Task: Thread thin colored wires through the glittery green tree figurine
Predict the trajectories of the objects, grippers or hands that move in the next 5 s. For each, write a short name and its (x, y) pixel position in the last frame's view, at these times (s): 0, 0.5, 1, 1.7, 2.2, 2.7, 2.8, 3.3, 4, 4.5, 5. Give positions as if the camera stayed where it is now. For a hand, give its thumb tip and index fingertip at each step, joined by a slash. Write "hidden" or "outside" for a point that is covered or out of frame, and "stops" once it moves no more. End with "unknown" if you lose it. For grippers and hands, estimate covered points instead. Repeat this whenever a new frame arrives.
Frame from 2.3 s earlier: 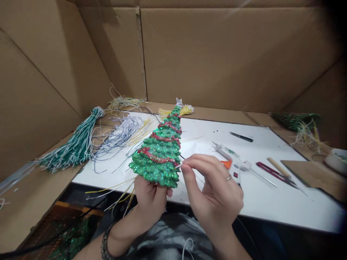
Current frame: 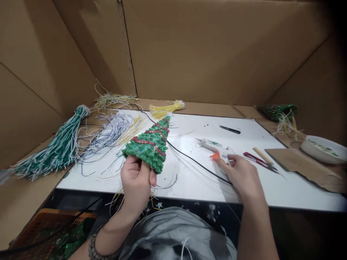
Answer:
glittery green tree figurine: (151, 144) (153, 144) (150, 145) (149, 146) (149, 146) (149, 146) (149, 146) (148, 146) (151, 146) (151, 146) (157, 149)
white hot glue gun: (221, 152) (215, 165) (199, 200) (192, 196) (194, 197) (196, 197) (195, 197) (189, 197) (218, 151) (213, 151) (213, 152)
left hand: (152, 153)/(145, 160) (151, 150)/(146, 158) (151, 154)/(145, 163) (149, 156)/(147, 164) (149, 156)/(148, 164) (150, 155)/(148, 163) (150, 155)/(148, 162) (149, 155)/(146, 163) (150, 154)/(145, 164) (152, 153)/(146, 161) (155, 158)/(151, 165)

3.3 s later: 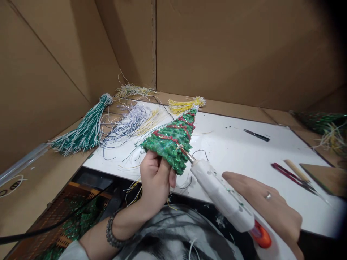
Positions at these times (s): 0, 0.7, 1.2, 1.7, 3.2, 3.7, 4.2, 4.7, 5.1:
glittery green tree figurine: (173, 140) (175, 141) (175, 141) (182, 145) (193, 148) (199, 150) (200, 152) (195, 152) (193, 153)
white hot glue gun: (232, 204) (247, 157) (241, 155) (242, 158) stops
left hand: (175, 150)/(168, 157) (174, 149)/(167, 158) (176, 148)/(168, 155) (180, 154)/(172, 160) (196, 164)/(186, 171) (196, 173)/(185, 176) (196, 176)/(189, 184) stops
right hand: (233, 190)/(217, 189) (233, 154)/(234, 162) (229, 160)/(237, 170) unknown

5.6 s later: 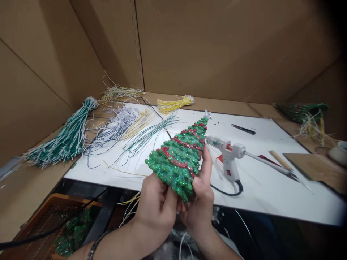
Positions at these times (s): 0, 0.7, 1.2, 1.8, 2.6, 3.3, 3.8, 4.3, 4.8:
glittery green tree figurine: (182, 155) (187, 156) (190, 157) (189, 158) (200, 152) (208, 145) (195, 134) (210, 141) (207, 134)
left hand: (183, 182)/(181, 193) (183, 183)/(181, 197) (180, 187)/(180, 192) (181, 191)/(184, 203) (180, 184)/(188, 182) (187, 175)/(190, 172) (159, 145)/(169, 149) (155, 139)/(154, 145) (166, 159)/(163, 170)
right hand: (191, 173)/(202, 143) (195, 176)/(206, 144) (199, 180)/(215, 146) (202, 180)/(214, 144) (214, 177)/(228, 141) (192, 167)/(242, 143) (216, 161)/(242, 131) (221, 139)/(212, 130) (220, 124)/(211, 124)

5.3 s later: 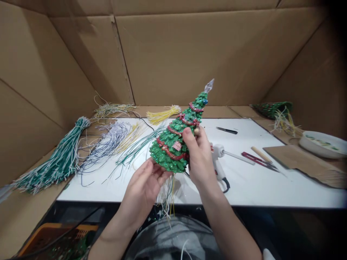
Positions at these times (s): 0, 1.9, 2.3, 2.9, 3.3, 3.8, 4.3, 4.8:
glittery green tree figurine: (178, 138) (137, 116) (140, 130) (144, 132) (148, 135) (147, 139) stops
yellow and white LED wire: hidden hidden (148, 164) (190, 197) (188, 193) (170, 208) (176, 201) (173, 207)
left hand: (154, 158)/(165, 155) (98, 148)/(111, 132) (118, 154)/(125, 140) (125, 155)/(129, 142) (127, 158)/(133, 143) (134, 159)/(138, 151) (137, 160)/(140, 151) (140, 164)/(141, 159)

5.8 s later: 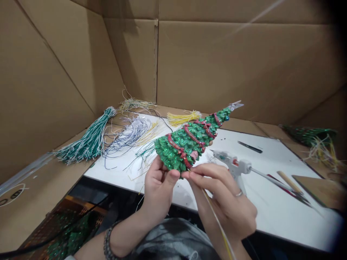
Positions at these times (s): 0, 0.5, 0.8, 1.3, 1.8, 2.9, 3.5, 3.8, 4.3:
glittery green tree figurine: (189, 142) (191, 143) (193, 145) (194, 148) (200, 151) (194, 158) (189, 157) (188, 154) (185, 156)
yellow and white LED wire: (213, 209) (218, 211) (223, 212) (225, 215) (209, 215) (232, 209) (240, 183) (240, 179) (211, 187)
left hand: (177, 168)/(174, 153) (179, 165)/(176, 150) (181, 170)/(180, 154) (182, 167)/(181, 155) (177, 158)/(181, 151) (189, 169)/(182, 173) (176, 174)/(177, 186) (182, 167)/(183, 167) (187, 170)/(177, 172)
right hand: (191, 172)/(189, 179) (190, 177)/(199, 170) (194, 177)/(196, 183) (196, 183)/(201, 186) (202, 180)/(243, 170) (197, 164)/(196, 155) (200, 162)/(193, 154) (200, 158)/(191, 151) (191, 163)/(190, 161)

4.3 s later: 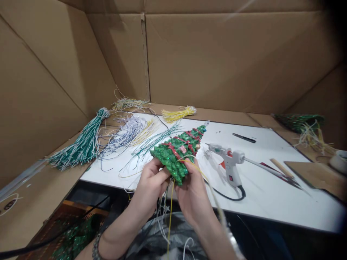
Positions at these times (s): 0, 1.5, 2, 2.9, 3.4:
glittery green tree figurine: (179, 152) (184, 154) (185, 154) (188, 153) (183, 146)
yellow and white LED wire: (205, 179) (238, 157) (239, 157) (225, 183) (200, 198)
left hand: (181, 165)/(172, 167) (174, 168)/(180, 166) (173, 170)/(177, 163) (190, 168)/(183, 169) (190, 166)/(180, 151)
right hand: (185, 158)/(184, 156) (197, 154)/(190, 151) (200, 153)/(191, 151) (197, 158)/(188, 147) (187, 157)/(192, 136)

